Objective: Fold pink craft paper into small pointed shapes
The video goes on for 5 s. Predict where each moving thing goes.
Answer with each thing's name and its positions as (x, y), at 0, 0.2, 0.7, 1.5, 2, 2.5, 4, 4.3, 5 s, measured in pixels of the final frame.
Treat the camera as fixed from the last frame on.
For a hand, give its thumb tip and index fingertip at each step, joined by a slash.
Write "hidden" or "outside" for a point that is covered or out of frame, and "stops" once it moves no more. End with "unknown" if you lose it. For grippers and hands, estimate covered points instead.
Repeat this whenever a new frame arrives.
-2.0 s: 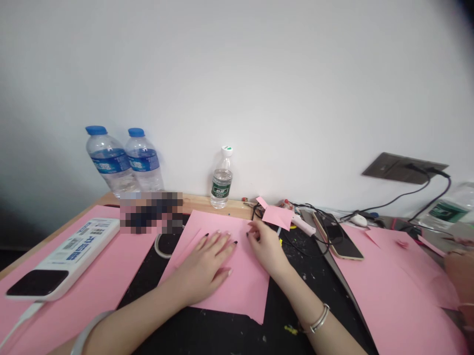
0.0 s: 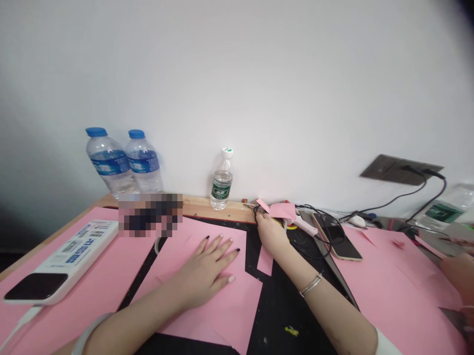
creased pink paper sheet: (221, 301) (221, 301) (221, 301) (223, 292) (234, 266) (249, 237) (227, 257) (231, 270) (245, 257)
left hand: (232, 276)/(241, 253) (232, 276)/(241, 253) (232, 276)/(241, 253) (227, 265)/(227, 248) (219, 243)/(219, 242) (213, 228)/(213, 209) (209, 232)/(216, 228) (221, 241)/(229, 234) (224, 246)/(221, 249)
right hand: (266, 222)/(258, 214) (269, 222)/(259, 212) (272, 213)/(268, 213) (247, 271)/(252, 275) (263, 242)/(261, 248) (278, 232)/(274, 233) (250, 257)/(252, 262) (252, 262)/(249, 239) (262, 251)/(257, 233)

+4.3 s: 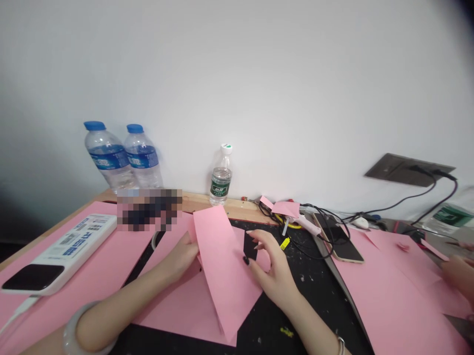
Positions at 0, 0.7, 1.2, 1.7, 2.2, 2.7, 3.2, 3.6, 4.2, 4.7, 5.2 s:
creased pink paper sheet: (226, 268) (241, 256) (231, 260) (227, 281) (222, 296) (221, 300) (222, 299) stops
left hand: (218, 238)/(226, 232) (221, 244)/(217, 246) (201, 230)/(206, 215) (203, 246)/(223, 244) (225, 276)/(241, 257) (227, 293)/(243, 257) (225, 282)/(233, 247) (225, 281)/(232, 245) (219, 257)/(226, 242) stops
right hand: (248, 261)/(246, 237) (259, 250)/(254, 231) (263, 254)/(263, 246) (262, 273)/(263, 262) (256, 255)/(261, 258) (255, 256)/(252, 251) (250, 254)/(242, 237) (255, 252)/(244, 239) (257, 269)/(231, 249) (254, 269)/(230, 254) (255, 271)/(229, 255)

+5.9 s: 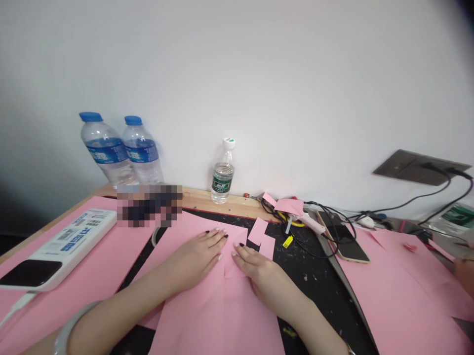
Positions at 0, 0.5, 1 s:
creased pink paper sheet: (223, 294) (223, 294) (230, 284)
left hand: (219, 254)/(228, 240) (219, 254)/(228, 240) (216, 236)/(215, 208)
right hand: (256, 270)/(231, 255) (254, 270)/(231, 256) (264, 241)/(256, 235)

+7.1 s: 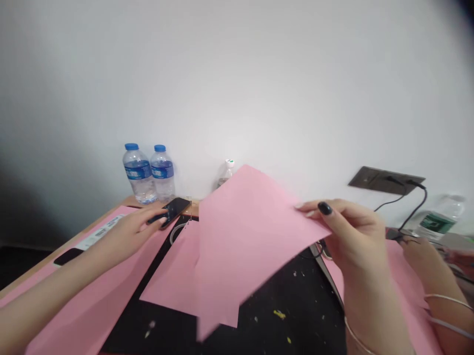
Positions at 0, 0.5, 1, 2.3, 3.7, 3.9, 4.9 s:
creased pink paper sheet: (212, 291) (212, 291) (216, 252) (201, 248) (189, 269) (189, 269) (209, 263)
large pink paper sheet: (248, 235) (275, 263) (263, 263) (245, 272) (228, 247) (244, 260) (309, 238)
left hand: (164, 219)/(170, 211) (232, 232)/(228, 242) (223, 252)/(225, 246) (215, 248)/(213, 252) (197, 230)/(196, 220) (191, 244)/(193, 235) (218, 287)/(228, 266)
right hand: (318, 207)/(312, 216) (321, 255)/(320, 244) (289, 249)/(295, 256) (267, 246)/(263, 250) (271, 254)/(263, 245) (277, 248)/(273, 247) (328, 236)/(325, 238)

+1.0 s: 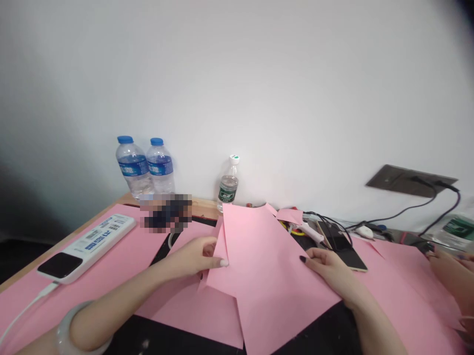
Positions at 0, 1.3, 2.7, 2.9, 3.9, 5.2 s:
creased pink paper sheet: (218, 276) (200, 264) (186, 287) (186, 287) (210, 276) hidden
large pink paper sheet: (273, 276) (251, 285) (231, 257) (250, 273) (325, 248) (253, 287)
left hand: (226, 262)/(229, 253) (217, 256)/(215, 260) (197, 236)/(196, 223) (190, 253)/(192, 240) (220, 302)/(231, 276) unknown
right hand: (300, 258)/(307, 267) (275, 255)/(270, 258) (281, 265)/(270, 252) (287, 258)/(282, 255) (345, 245)/(341, 246) (293, 251)/(288, 250)

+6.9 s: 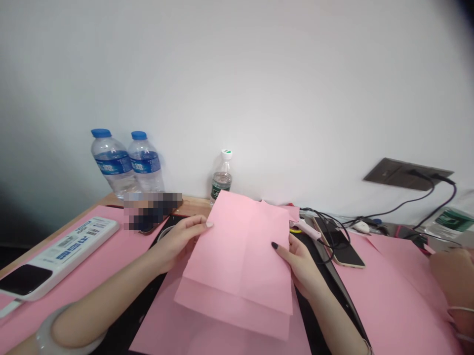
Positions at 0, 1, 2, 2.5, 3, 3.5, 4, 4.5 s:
creased pink paper sheet: (244, 250) (235, 260) (234, 266) (233, 269) (233, 269) (233, 262) (235, 262) (235, 268)
flat pink paper sheet: (233, 311) (193, 229) (193, 229) (193, 229) (193, 229) hidden hidden hidden
left hand: (214, 226)/(212, 230) (215, 250)/(207, 263) (212, 246)/(217, 241) (212, 243)/(212, 248) (212, 245)/(215, 244) (212, 240)/(212, 224) (212, 251)/(219, 239) (211, 257)/(220, 244)
right hand: (275, 241)/(272, 228) (269, 245)/(274, 243) (265, 251)/(280, 262) (264, 254)/(279, 264) (264, 255)/(278, 264) (265, 254)/(257, 249) (267, 257)/(259, 248) (266, 269)/(258, 255)

